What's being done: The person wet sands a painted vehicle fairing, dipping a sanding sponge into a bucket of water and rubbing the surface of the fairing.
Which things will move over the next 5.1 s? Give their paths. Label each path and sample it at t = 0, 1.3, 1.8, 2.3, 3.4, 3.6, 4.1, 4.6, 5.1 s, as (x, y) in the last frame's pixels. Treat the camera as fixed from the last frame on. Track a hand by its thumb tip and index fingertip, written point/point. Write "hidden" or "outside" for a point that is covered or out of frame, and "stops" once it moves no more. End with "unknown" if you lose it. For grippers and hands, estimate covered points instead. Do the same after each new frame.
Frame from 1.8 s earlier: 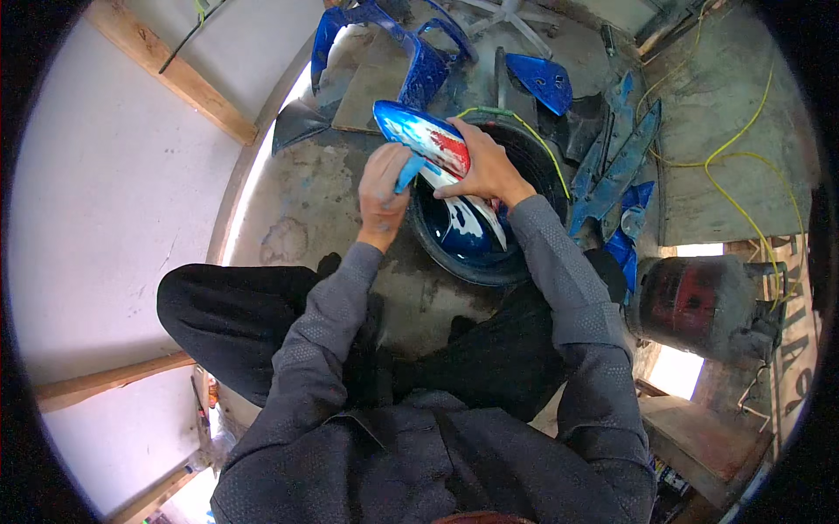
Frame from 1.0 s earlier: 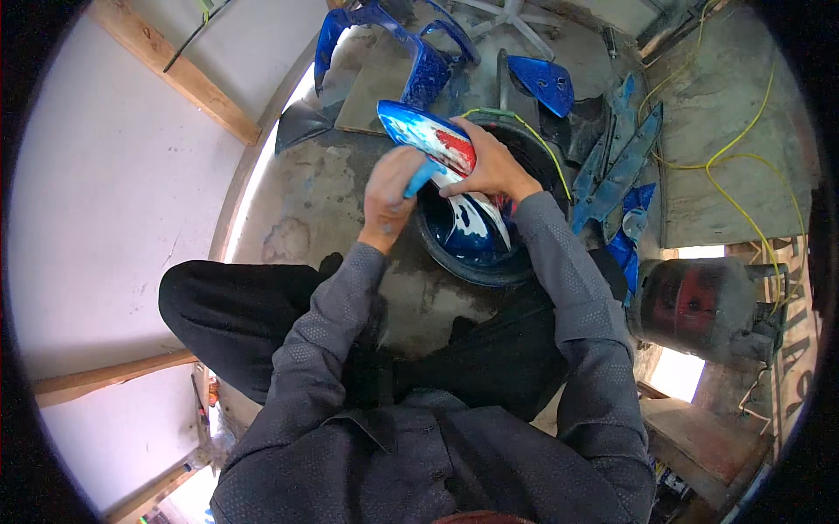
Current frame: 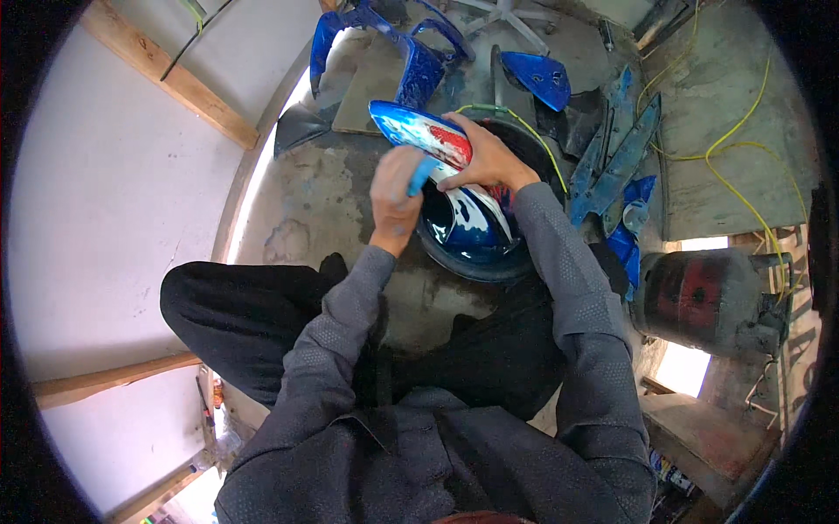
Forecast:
blue fairing with red and silver graphic: (442, 156) (448, 155) (442, 154) (442, 148) (460, 162) (454, 180) (450, 193) stops
round blue and maroon sanding sponge: (422, 176) (374, 149) (380, 154) (393, 163) (503, 202) (512, 187) (467, 214) (470, 215) (453, 221)
left hand: (418, 170)/(424, 153) (382, 143)/(383, 138) (387, 146)/(390, 141) (398, 155)/(398, 148) (395, 122)/(394, 129) (389, 155)/(396, 160) (383, 193)/(389, 176) stops
right hand: (443, 184)/(448, 110) (447, 185)/(455, 109) (455, 189)/(455, 111) (441, 189)/(455, 113) (506, 193)/(505, 185) (521, 178)/(523, 172) (466, 236)/(461, 212) (461, 232)/(462, 212) (448, 244)/(443, 226)

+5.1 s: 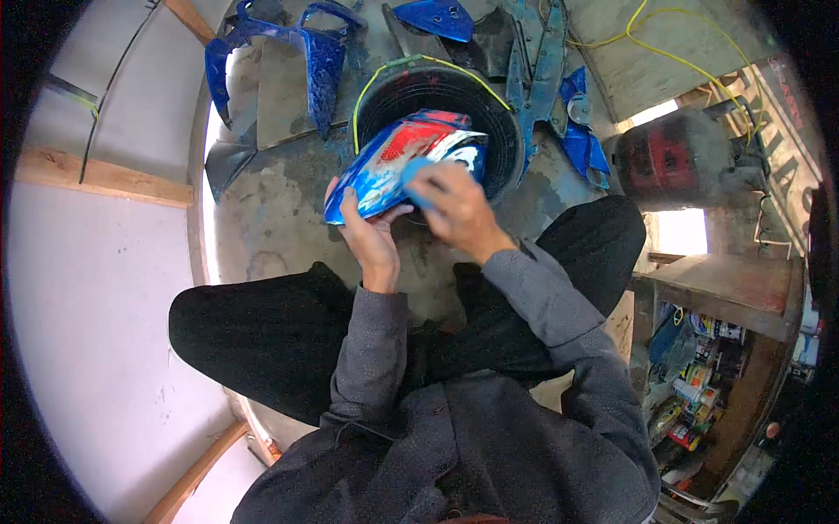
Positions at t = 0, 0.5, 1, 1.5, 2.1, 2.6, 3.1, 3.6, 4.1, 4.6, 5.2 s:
round blue and maroon sanding sponge: (418, 178) (411, 193) (435, 178) (442, 172) (437, 162) (424, 177) (418, 185) (435, 164) (434, 162) (416, 192) (414, 194)
left hand: (345, 186)/(340, 170) (351, 181)/(336, 175) (352, 183)/(341, 178) (363, 195)/(344, 179) (366, 208)/(344, 176) (354, 202)/(343, 177) stops
right hand: (423, 202)/(411, 187) (413, 209)/(402, 194) (433, 187)/(428, 171) (437, 185)/(436, 167) (435, 175)/(430, 157) (426, 192)/(417, 175) (422, 203)/(413, 184) (433, 179)/(425, 159) (436, 180)/(428, 162) (421, 210)/(414, 192) (419, 211)/(407, 196)

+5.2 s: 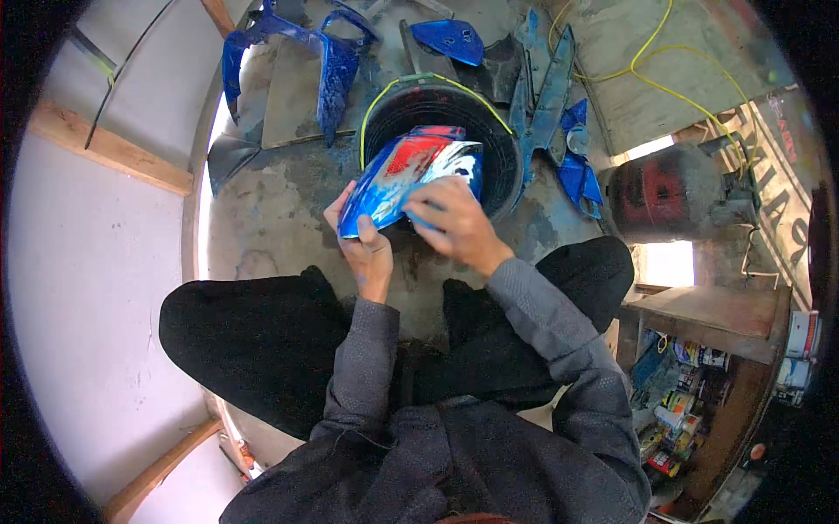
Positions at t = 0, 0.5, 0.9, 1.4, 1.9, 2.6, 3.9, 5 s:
round blue and maroon sanding sponge: (416, 204) (439, 177) (416, 203) (441, 175) (435, 180) (442, 169) (426, 186) (426, 184)
right hand: (418, 222)/(408, 205) (440, 188)/(432, 173) (429, 218)/(413, 204) (445, 190)/(434, 175) (442, 198)/(429, 182) (437, 190)/(436, 173) (425, 214)/(419, 197) (429, 201)/(428, 186)

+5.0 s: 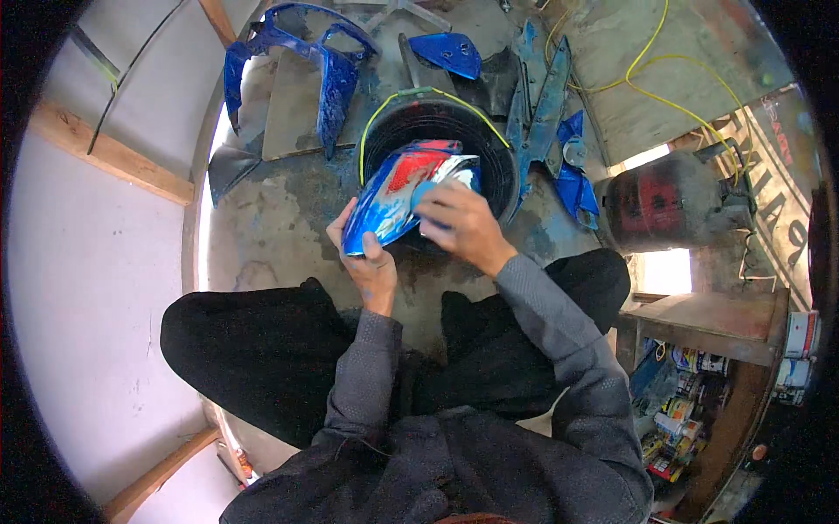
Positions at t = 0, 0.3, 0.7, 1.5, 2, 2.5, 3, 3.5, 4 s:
round blue and maroon sanding sponge: (423, 199) (422, 200) (436, 184) (451, 185) (463, 200) (452, 191) (421, 201) (438, 190) (419, 190)
left hand: (369, 223)/(352, 201) (371, 221)/(351, 204) (383, 218)/(354, 203) (379, 217)/(362, 196) (380, 214)/(358, 185) (383, 213)/(368, 180) (377, 216)/(366, 182) stops
right hand: (427, 215)/(426, 201) (420, 221)/(420, 207) (430, 210)/(430, 194) (448, 193)/(445, 180) (450, 195)/(448, 184) (446, 188)/(439, 175) (424, 215)/(416, 203) (436, 193)/(429, 181) (428, 211)/(419, 197)

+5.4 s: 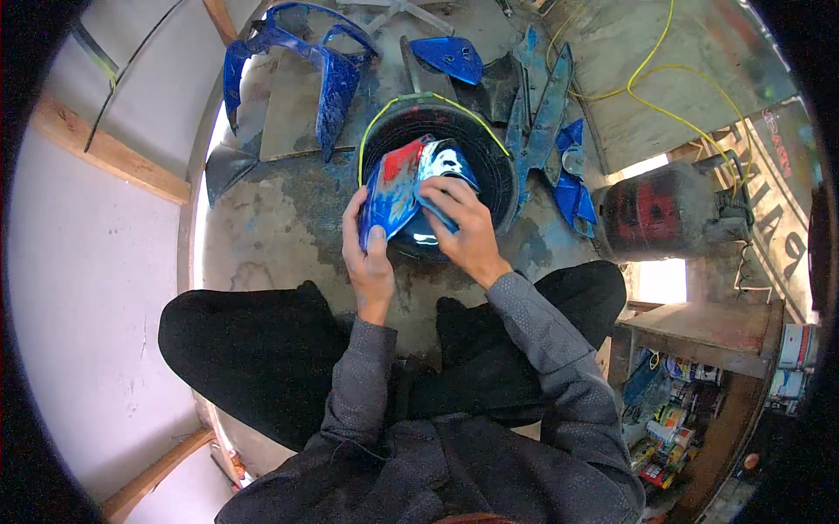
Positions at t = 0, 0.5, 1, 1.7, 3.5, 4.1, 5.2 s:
round blue and maroon sanding sponge: (434, 207) (421, 227) (443, 206) (429, 220) (440, 212) (437, 213) (452, 200)
right hand: (431, 209)/(422, 189) (433, 224)/(416, 209) (444, 208)/(433, 189) (427, 217)/(418, 204) (435, 209)/(428, 195) (432, 204)/(424, 190) (446, 196)/(438, 181)

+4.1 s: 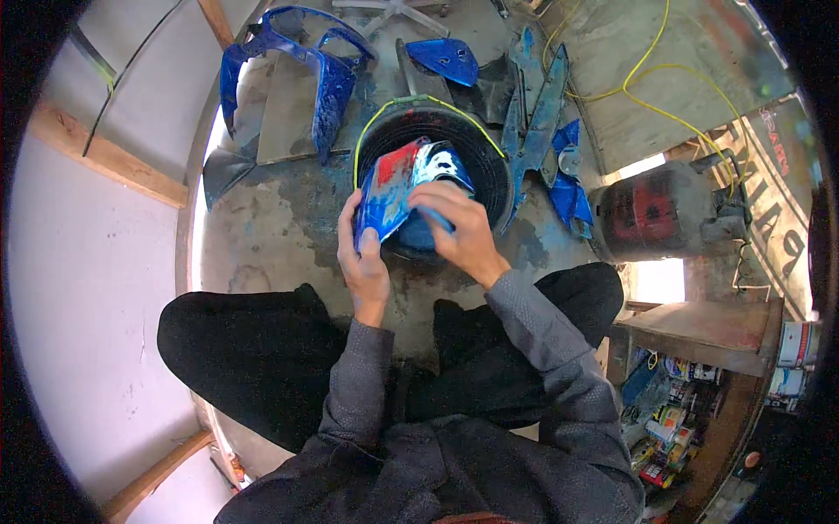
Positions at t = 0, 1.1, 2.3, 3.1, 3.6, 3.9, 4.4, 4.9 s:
round blue and maroon sanding sponge: (431, 215) (446, 202) (419, 238) (447, 200) (427, 224) (426, 226) (437, 221) (429, 230)
right hand: (426, 206)/(418, 192) (441, 198)/(432, 183) (422, 226)/(406, 218) (439, 193)/(433, 181) (427, 222)/(416, 213) (436, 224)/(419, 210) (441, 220)/(426, 211) (440, 230)/(421, 219)

